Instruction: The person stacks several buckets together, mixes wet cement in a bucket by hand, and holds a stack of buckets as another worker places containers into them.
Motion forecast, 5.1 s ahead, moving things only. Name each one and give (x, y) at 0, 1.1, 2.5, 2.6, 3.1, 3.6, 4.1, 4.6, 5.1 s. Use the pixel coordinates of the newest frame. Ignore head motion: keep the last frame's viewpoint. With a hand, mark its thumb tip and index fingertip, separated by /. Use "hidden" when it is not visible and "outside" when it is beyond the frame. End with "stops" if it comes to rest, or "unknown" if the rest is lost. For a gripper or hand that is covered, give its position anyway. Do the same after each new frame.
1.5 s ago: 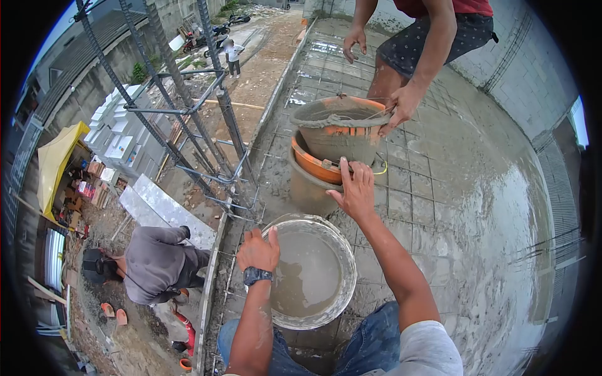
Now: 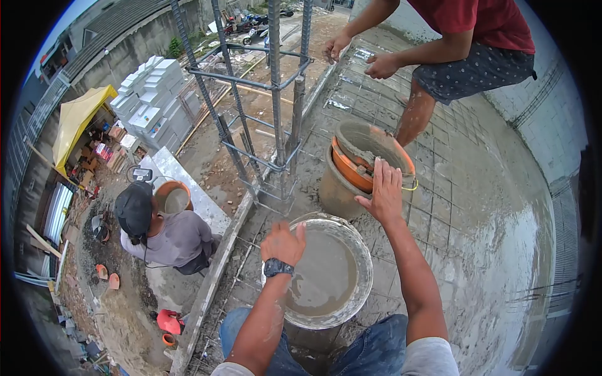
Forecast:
right hand: (359, 200)/(380, 159) (363, 210)/(385, 175) (361, 208)/(382, 174) (361, 208)/(382, 175) (361, 209)/(382, 175) (358, 209)/(380, 177) (357, 206)/(377, 177) (354, 208)/(373, 178) (381, 183)/(408, 158)

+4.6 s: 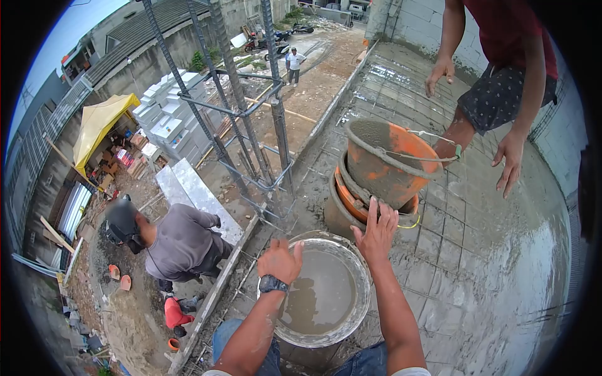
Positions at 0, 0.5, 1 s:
right hand: (355, 229)/(373, 199) (377, 206)/(405, 180) (372, 162)/(370, 148)

